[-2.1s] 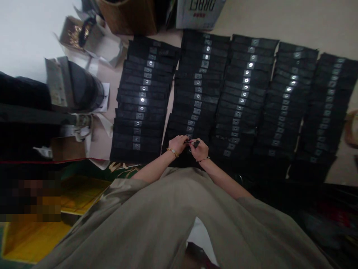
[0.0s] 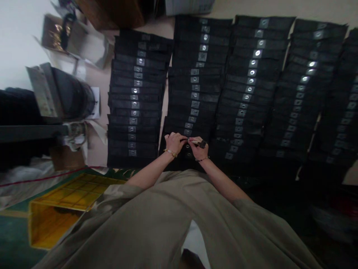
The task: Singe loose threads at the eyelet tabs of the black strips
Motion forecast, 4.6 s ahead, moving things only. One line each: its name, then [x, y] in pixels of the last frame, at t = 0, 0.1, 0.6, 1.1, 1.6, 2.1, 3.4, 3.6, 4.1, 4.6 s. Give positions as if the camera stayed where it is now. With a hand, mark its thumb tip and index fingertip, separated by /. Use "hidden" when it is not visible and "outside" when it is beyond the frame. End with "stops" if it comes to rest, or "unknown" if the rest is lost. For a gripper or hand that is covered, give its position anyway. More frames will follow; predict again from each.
white-handled tool with black two-pronged head: [199, 143] [195, 142] [184, 139] [190, 140] [204, 134] [193, 133] [205, 129] [202, 128] [189, 123] [195, 126]
left hand: [186, 140]/[186, 140] [186, 140]/[186, 139] [182, 140]/[184, 136] [183, 142]/[184, 138] [188, 133]/[188, 131] [187, 132]/[187, 128] [189, 126]/[190, 125] [189, 126]/[189, 124] [186, 125]/[187, 120] [187, 125]/[188, 121]
right hand: [189, 140]/[188, 140] [187, 140]/[186, 140] [184, 140]/[183, 141] [185, 140]/[184, 141] [192, 132]/[192, 133] [188, 132]/[187, 132] [193, 125]/[192, 125] [191, 125]/[190, 125] stops

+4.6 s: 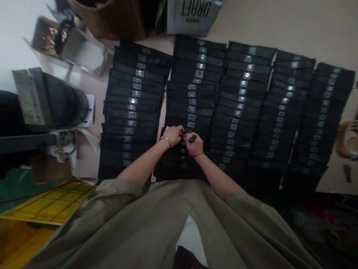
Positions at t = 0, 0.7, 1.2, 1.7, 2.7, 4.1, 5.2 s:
white-handled tool with black two-pronged head: [191, 138] [194, 132] [183, 129] [208, 127] [197, 121] [189, 121] [180, 140]
left hand: [183, 137]/[184, 133] [187, 131]/[188, 129] [183, 132]/[186, 127] [192, 125]/[192, 125] [187, 127]/[191, 120] [192, 124]/[191, 121] [185, 138]/[185, 135]
right hand: [185, 137]/[183, 137] [189, 131]/[187, 132] [185, 131]/[184, 131] [196, 124]/[196, 125] [193, 124]/[192, 121] [197, 132]/[197, 121] [196, 133]/[196, 122]

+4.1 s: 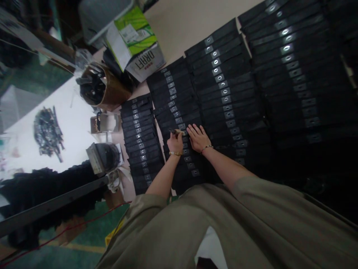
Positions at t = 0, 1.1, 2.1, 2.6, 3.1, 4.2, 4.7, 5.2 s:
white-handled tool with black two-pronged head: [177, 132] [176, 152] [179, 169] [193, 179] [194, 143] [191, 122] [185, 123] [185, 127]
left hand: [181, 134]/[179, 132] [179, 148]/[180, 145] [184, 166]/[184, 162] [194, 181]/[196, 177] [194, 154]/[194, 150] [182, 127]/[183, 126] [181, 129]/[178, 124] [179, 129]/[178, 123]
right hand: [190, 138]/[187, 129] [190, 139]/[186, 130] [190, 140]/[186, 129] [189, 140]/[185, 130] [191, 151]/[188, 147] [183, 125]/[184, 125] [178, 126]/[178, 127] [180, 128]/[180, 129]

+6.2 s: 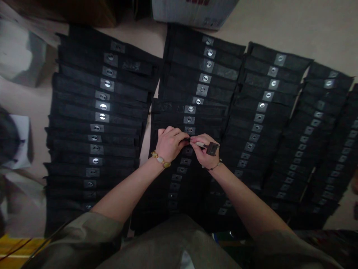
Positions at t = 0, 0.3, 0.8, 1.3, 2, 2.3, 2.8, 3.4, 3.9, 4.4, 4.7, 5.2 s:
white-handled tool with black two-pronged head: [205, 146] [212, 145] [200, 143] [201, 141] [209, 129] [203, 128] [222, 129] [226, 131] [203, 162] [213, 167] [228, 121] [217, 116]
left hand: [187, 140]/[189, 138] [187, 141]/[188, 138] [186, 141]/[187, 132] [185, 140]/[187, 132] [189, 129]/[189, 124] [188, 131]/[188, 121] [184, 129]/[189, 113] [182, 127]/[189, 109] [182, 127]/[187, 108] [183, 127]/[186, 108] [186, 124]/[190, 108] [190, 118]/[191, 116]
right hand: [191, 142]/[190, 142] [194, 143]/[195, 142] [186, 141]/[185, 141] [189, 141]/[188, 142] [193, 129]/[192, 130] [190, 129]/[188, 130] [206, 131]/[205, 129] [202, 130]/[202, 129] [191, 156]/[190, 153] [197, 160]/[196, 159] [209, 121]/[207, 120] [200, 118]/[198, 116]

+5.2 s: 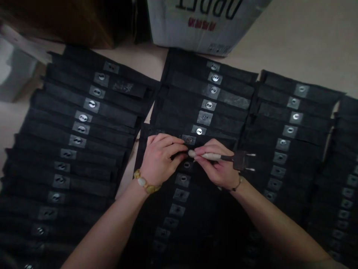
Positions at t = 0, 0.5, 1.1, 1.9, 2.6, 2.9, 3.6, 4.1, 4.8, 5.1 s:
white-handled tool with black two-pronged head: [221, 158] [209, 152] [207, 157] [228, 153] [213, 146] [223, 134] [222, 138] [195, 133] [215, 134] [245, 123]
left hand: [185, 151]/[188, 149] [182, 151]/[185, 146] [181, 151]/[183, 141] [177, 143]/[184, 136] [186, 140]/[190, 137] [187, 141]/[189, 137] [187, 140]/[189, 138] [180, 141]/[182, 128] [173, 138]/[181, 127] [200, 130]/[202, 131]
right hand: [198, 157]/[195, 154] [187, 153]/[185, 152] [183, 154]/[182, 155] [197, 153]/[193, 150] [193, 144]/[190, 144] [196, 140]/[194, 140] [193, 139]/[191, 139] [179, 139]/[179, 139] [193, 135]/[193, 135] [213, 127]/[214, 126]

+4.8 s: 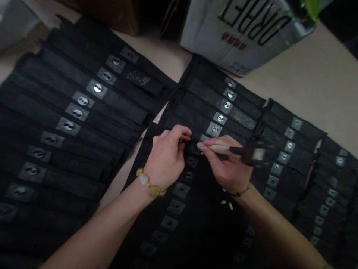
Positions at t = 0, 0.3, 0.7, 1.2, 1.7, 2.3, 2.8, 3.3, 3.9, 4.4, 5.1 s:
white-handled tool with black two-pronged head: [231, 150] [259, 144] [250, 149] [225, 136] [307, 126] [268, 128] [254, 128] [258, 126] [223, 114] [244, 132] [254, 112]
left hand: [181, 144]/[192, 135] [209, 141]/[210, 142] [204, 142]/[209, 140] [202, 141]/[207, 130] [191, 135]/[208, 123] [217, 129]/[219, 128] [215, 129]/[219, 121] [215, 130]/[214, 129] [210, 128]/[216, 116] [205, 122]/[213, 110] [220, 119]/[224, 112]
right hand: [205, 146]/[205, 146] [226, 141]/[226, 141] [219, 144]/[217, 143] [208, 139]/[207, 140] [223, 131]/[223, 132] [234, 128]/[233, 128] [227, 128]/[225, 129] [226, 128]/[226, 128] [215, 123]/[213, 124] [226, 129]/[224, 130] [231, 115]/[229, 118]

